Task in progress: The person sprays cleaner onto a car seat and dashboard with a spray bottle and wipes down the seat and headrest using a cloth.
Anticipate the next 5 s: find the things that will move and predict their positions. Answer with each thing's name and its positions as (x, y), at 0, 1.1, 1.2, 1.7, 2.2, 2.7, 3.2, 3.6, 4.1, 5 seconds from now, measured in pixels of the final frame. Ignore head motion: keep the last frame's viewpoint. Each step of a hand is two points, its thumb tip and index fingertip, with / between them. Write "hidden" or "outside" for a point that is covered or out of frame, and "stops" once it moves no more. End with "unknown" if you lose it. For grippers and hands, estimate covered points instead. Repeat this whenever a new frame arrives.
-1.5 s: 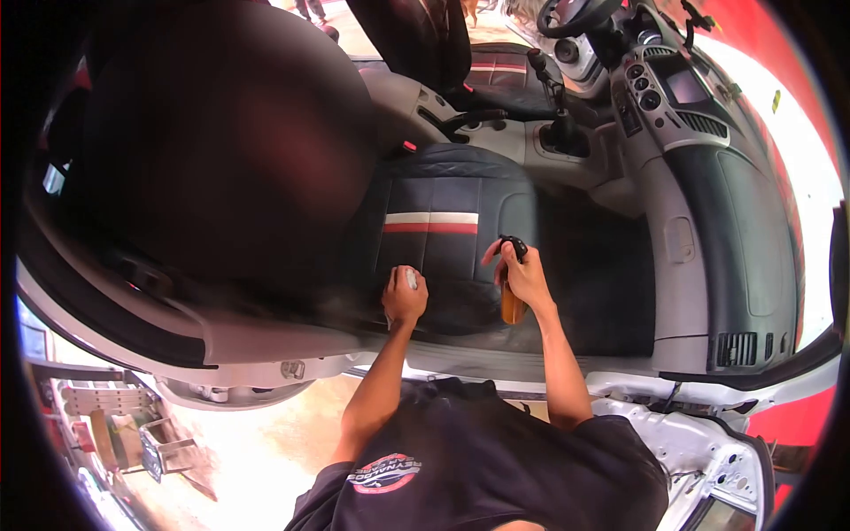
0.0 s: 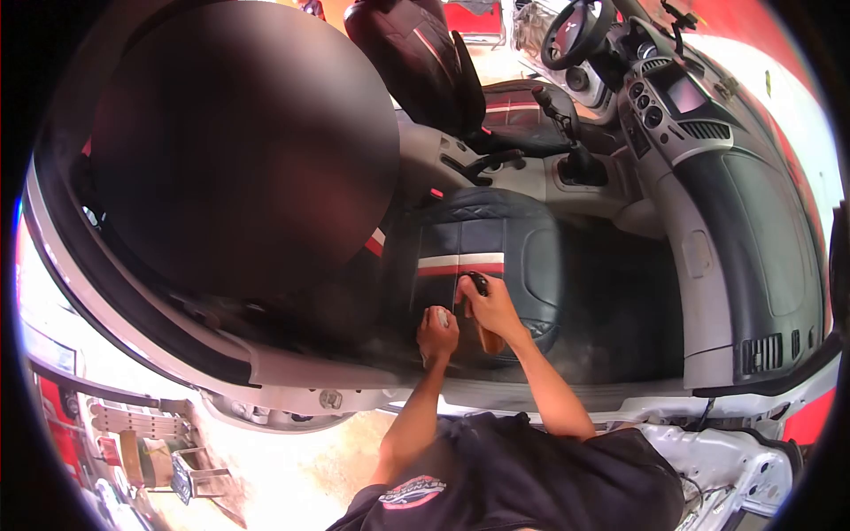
orange spray bottle with black nozzle: (487, 327) (585, 335) (591, 333) (606, 322) (610, 323) (613, 329) (617, 323) stops
white cloth: (442, 317) (441, 317) (441, 316) (440, 317) (441, 317) (432, 336) (441, 312) (433, 297) (486, 295) (409, 272)
left hand: (447, 312)/(442, 311) (447, 312)/(443, 310) (447, 312)/(443, 311) (447, 312)/(443, 310) (447, 311)/(442, 310) (437, 308)/(436, 309) (455, 319)/(436, 290) (452, 307)/(431, 284) (507, 313)/(509, 287) (427, 276)/(415, 257)
right hand: (459, 278)/(457, 289) (598, 284)/(583, 299) (601, 280)/(586, 301) (611, 288)/(609, 293) (612, 304)/(627, 301) (619, 316)/(638, 321) (593, 297)/(604, 293) (541, 231)/(559, 230) (535, 218)/(555, 215) (536, 214)/(556, 213)

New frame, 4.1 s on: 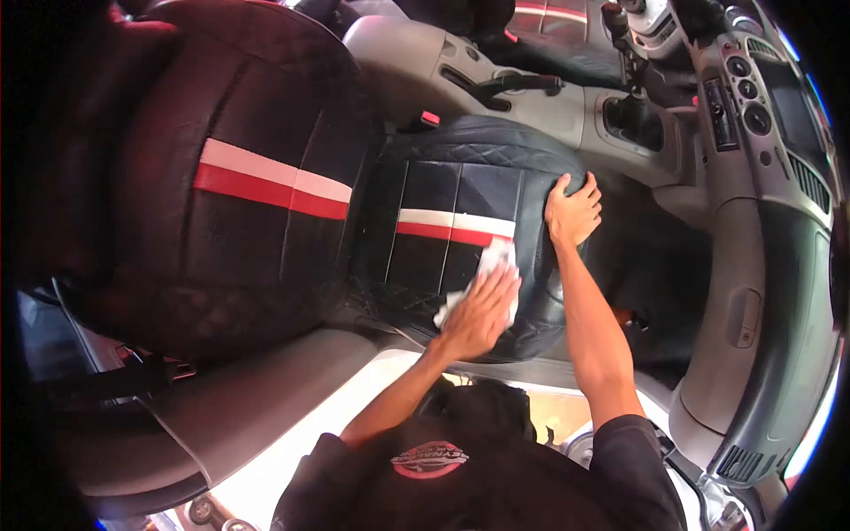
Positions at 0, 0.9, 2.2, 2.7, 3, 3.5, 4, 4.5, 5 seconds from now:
white cloth: (483, 285) (387, 229) (438, 253) (386, 259) (423, 304) (395, 256) (407, 264) (379, 244) (384, 289)
left hand: (506, 314)/(514, 280) (410, 235)/(395, 209) (453, 266)/(434, 232) (395, 267)/(391, 245) (426, 317)/(428, 297) (407, 268)/(402, 249) (416, 276)/(416, 257) (390, 250)/(387, 231) (396, 296)/(380, 272)

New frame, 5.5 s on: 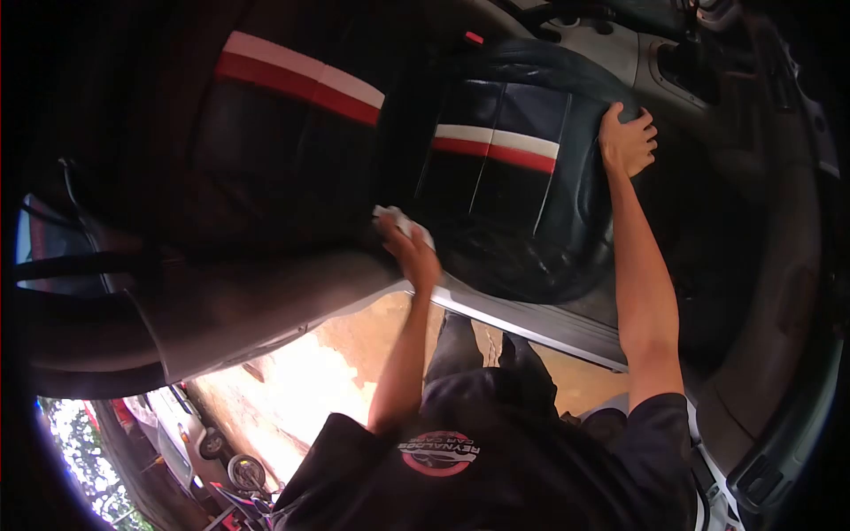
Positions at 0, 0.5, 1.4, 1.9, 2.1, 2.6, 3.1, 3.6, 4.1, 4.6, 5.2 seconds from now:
white cloth: (405, 228) (378, 239) (476, 270) (465, 213) (418, 224) (423, 180) (436, 128) (415, 205) (434, 157) (419, 237) (410, 221)
left hand: (415, 226)/(386, 215) (368, 229)/(353, 240) (505, 292)/(477, 260) (480, 196)/(453, 161) (420, 207)/(385, 189) (416, 143)/(398, 125) (431, 95)/(421, 78) (405, 170)/(387, 156) (446, 126)/(416, 101) (411, 212)/(382, 203) (398, 191)/(386, 176)

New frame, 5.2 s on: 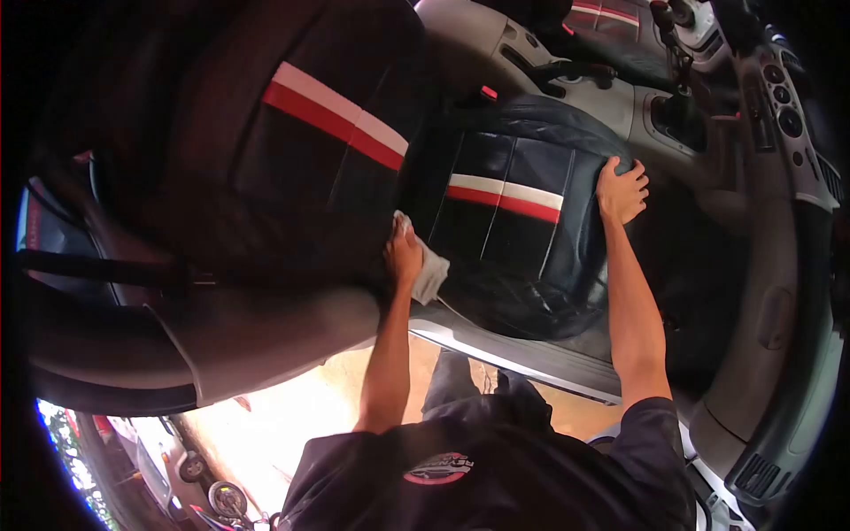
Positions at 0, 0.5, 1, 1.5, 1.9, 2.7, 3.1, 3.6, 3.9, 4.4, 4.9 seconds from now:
white cloth: (421, 263) (440, 226) (483, 167) (482, 182) (540, 218) (469, 173) (480, 220) (508, 233) (438, 255) (476, 257) (499, 285)
left hand: (412, 235)/(400, 219) (448, 196)/(421, 172) (497, 147)/(489, 117) (498, 160)/(488, 134) (568, 220)/(568, 178) (479, 151)/(458, 126) (490, 201)/(469, 168) (524, 219)/(507, 175) (444, 229)/(417, 209) (479, 241)/(483, 215) (502, 267)/(513, 247)

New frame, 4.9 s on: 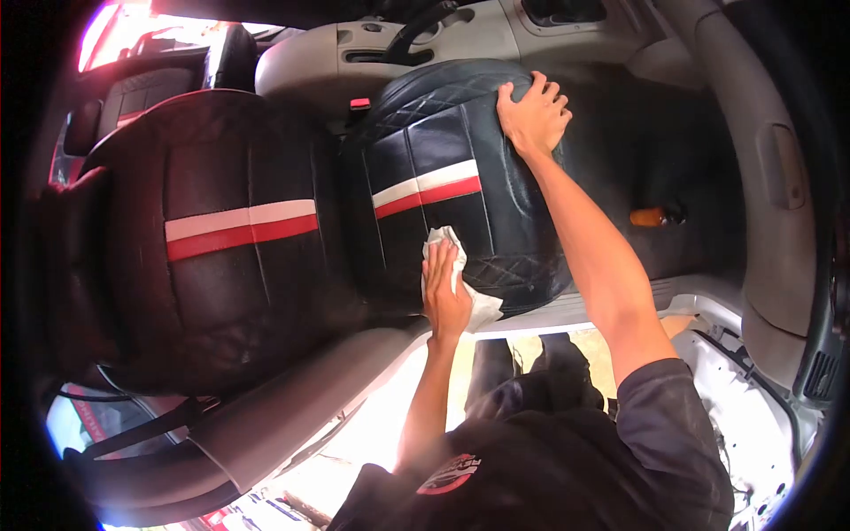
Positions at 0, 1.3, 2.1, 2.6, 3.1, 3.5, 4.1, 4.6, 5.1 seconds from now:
white cloth: (457, 280) (410, 252) stops
left hand: (452, 261)/(452, 237) (442, 234)/(440, 229) (442, 232)/(438, 229) (442, 231)/(438, 229) (445, 233)/(438, 232) (444, 234)/(437, 232) (443, 234)/(435, 231) stops

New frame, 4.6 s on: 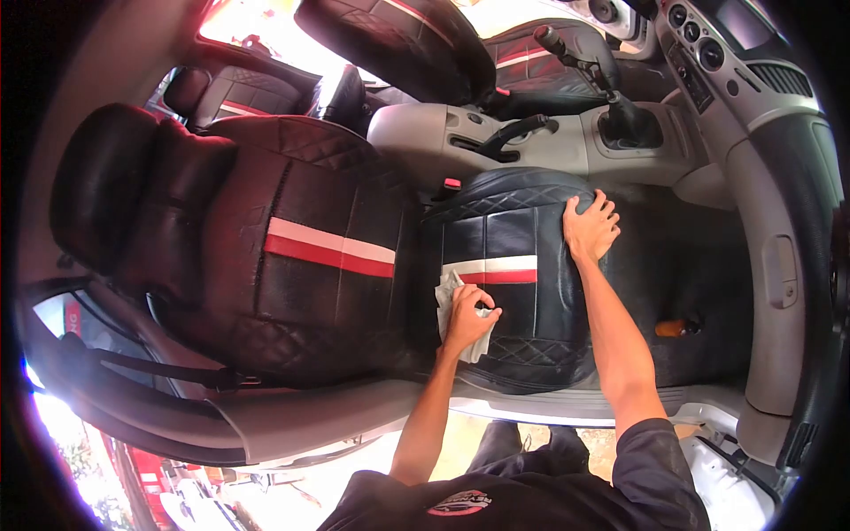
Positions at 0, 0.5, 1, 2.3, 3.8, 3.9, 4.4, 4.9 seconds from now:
white cloth: (461, 316) (461, 317) (461, 314) (483, 274) (431, 318) (430, 304) (434, 268) (430, 340)
left hand: (495, 311)/(488, 306) (493, 310)/(487, 305) (493, 310)/(487, 305) (515, 292)/(499, 259) (433, 305)/(412, 290) (427, 287)/(412, 275) (427, 255)/(418, 241) (444, 331)/(422, 315)

